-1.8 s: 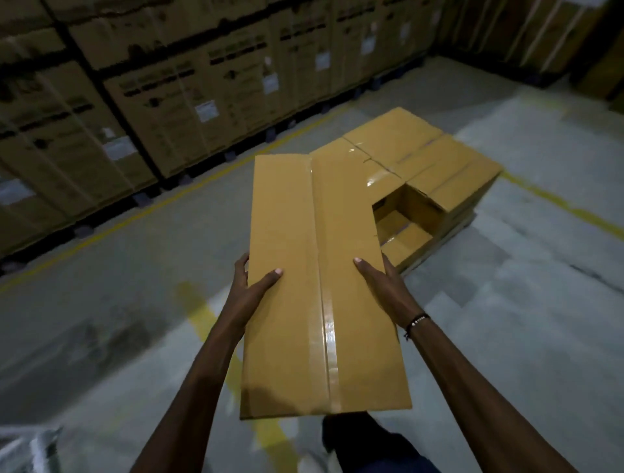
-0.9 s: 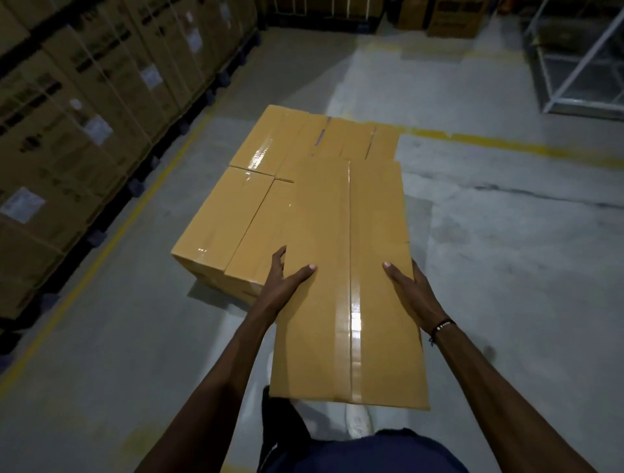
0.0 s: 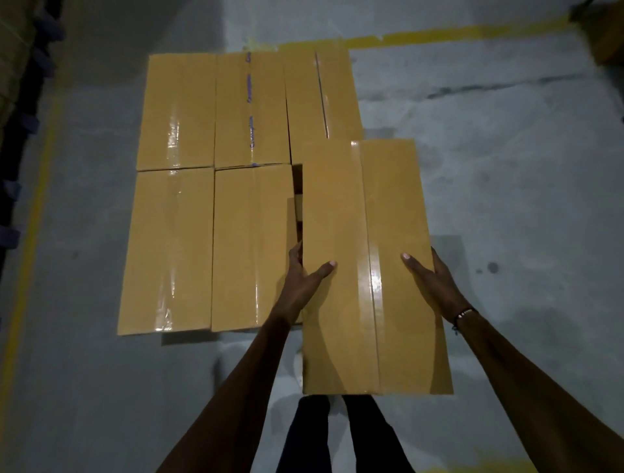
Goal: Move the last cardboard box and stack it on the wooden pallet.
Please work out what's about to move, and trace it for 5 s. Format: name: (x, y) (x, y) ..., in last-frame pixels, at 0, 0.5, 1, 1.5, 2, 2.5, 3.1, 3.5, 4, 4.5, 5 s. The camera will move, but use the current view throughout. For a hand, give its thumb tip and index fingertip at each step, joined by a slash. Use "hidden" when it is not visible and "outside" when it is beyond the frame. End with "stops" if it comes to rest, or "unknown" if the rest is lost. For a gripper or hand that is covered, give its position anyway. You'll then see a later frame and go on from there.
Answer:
taped brown cardboard box: (371, 258) (350, 249) (344, 245) (341, 244) (341, 243) (340, 239) (340, 237) stops
left hand: (335, 263)/(301, 243) (323, 250)/(297, 239) (310, 253)/(296, 243) (308, 263)/(299, 250) (313, 321)/(303, 295) (309, 328)/(299, 300) (309, 326)/(301, 299) (308, 328)/(303, 298) (265, 338)/(257, 308) (280, 350)/(271, 312) (366, 325)/(355, 294)
right hand: (405, 256)/(413, 243) (376, 245)/(383, 234) (367, 242)/(376, 233) (365, 245)/(374, 236) (375, 299)/(384, 285) (374, 295)/(384, 283) (374, 294)/(383, 282) (374, 294)/(387, 282) (336, 303)/(344, 280) (369, 320)/(381, 294) (463, 320)/(471, 302)

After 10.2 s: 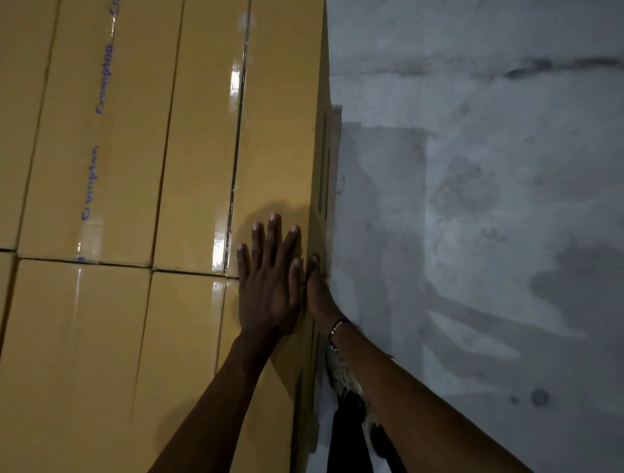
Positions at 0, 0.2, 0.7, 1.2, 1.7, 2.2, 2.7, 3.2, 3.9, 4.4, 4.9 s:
left hand: (295, 261)/(290, 228) (298, 255)/(293, 225) (288, 129)/(268, 102) (285, 57)/(254, 30) (281, 50)/(250, 29) (196, 8)/(162, 10) (191, 17)/(156, 19) (191, 19)/(157, 23) (190, 17)/(156, 21) (191, 15)/(163, 28) (112, 4)/(79, 14)
right hand: (313, 259)/(312, 259) (314, 228)/(315, 228) (314, 81)/(319, 95) outside (313, 7)/(313, 11) outside (184, 1)/(181, 8) (178, 1)/(202, 38) (194, 27)/(215, 70) (198, 32)/(207, 60) outside

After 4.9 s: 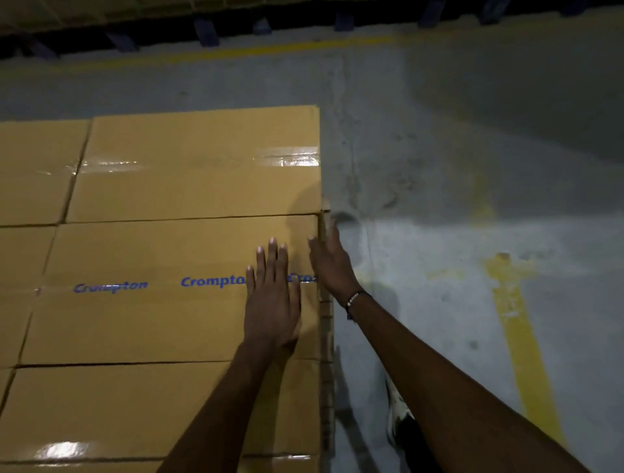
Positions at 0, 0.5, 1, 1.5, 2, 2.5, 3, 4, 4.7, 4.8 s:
left hand: (292, 279)/(279, 247) (292, 232)/(276, 205) (291, 230)/(273, 204) (303, 219)/(289, 190) (303, 220)/(288, 191) (303, 220)/(287, 191) (303, 217)/(286, 191) (260, 115)/(231, 122) (258, 123)/(224, 128) (258, 121)/(224, 128)
right hand: (309, 233)/(332, 218) (305, 226)/(322, 209) (303, 226)/(318, 213) (320, 227)/(312, 235) (312, 236)/(308, 245) (316, 224)/(307, 237) (316, 168)/(308, 189) (280, 102)/(271, 111) (255, 129)/(269, 166) (252, 130)/(267, 163)

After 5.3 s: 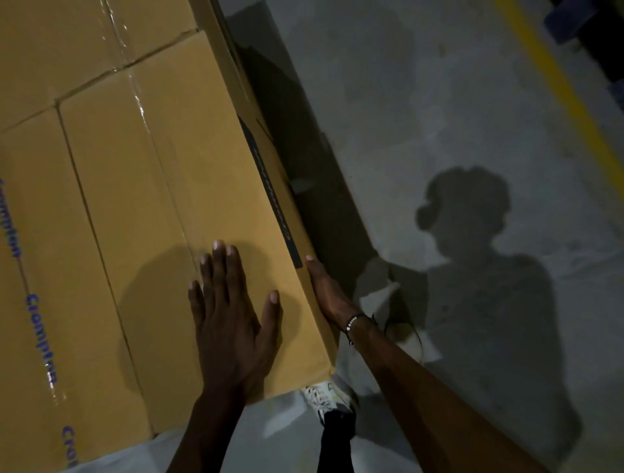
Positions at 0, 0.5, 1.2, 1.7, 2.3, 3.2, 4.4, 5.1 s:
left hand: (269, 292)/(227, 251) (267, 294)/(225, 254) (211, 316)/(160, 287) (120, 377)/(65, 369) (19, 414)/outside (102, 227)/(66, 205) (185, 39)/(154, 26) (184, 51)/(154, 28)
right hand: (306, 256)/(307, 265) (301, 253)/(303, 268) (238, 226)/(259, 196) (126, 353)/(116, 301) (86, 386)/(65, 338) (162, 157)/(180, 92) (183, 40)/(211, 34) (230, 81)/(230, 112)

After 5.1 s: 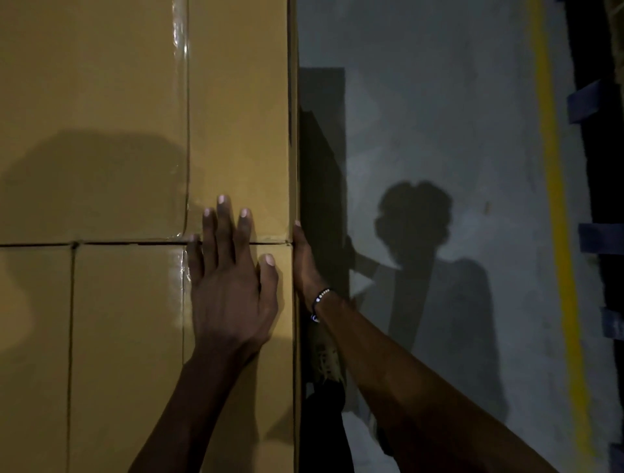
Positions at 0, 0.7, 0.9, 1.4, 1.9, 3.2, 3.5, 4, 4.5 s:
left hand: (263, 256)/(237, 209) (264, 261)/(240, 214) (265, 258)/(242, 216) (253, 65)/(217, 35) outside outside outside outside outside
right hand: (289, 224)/(273, 237) (284, 186)/(273, 217) (289, 148)/(281, 174) outside/(277, 13) outside outside outside outside outside

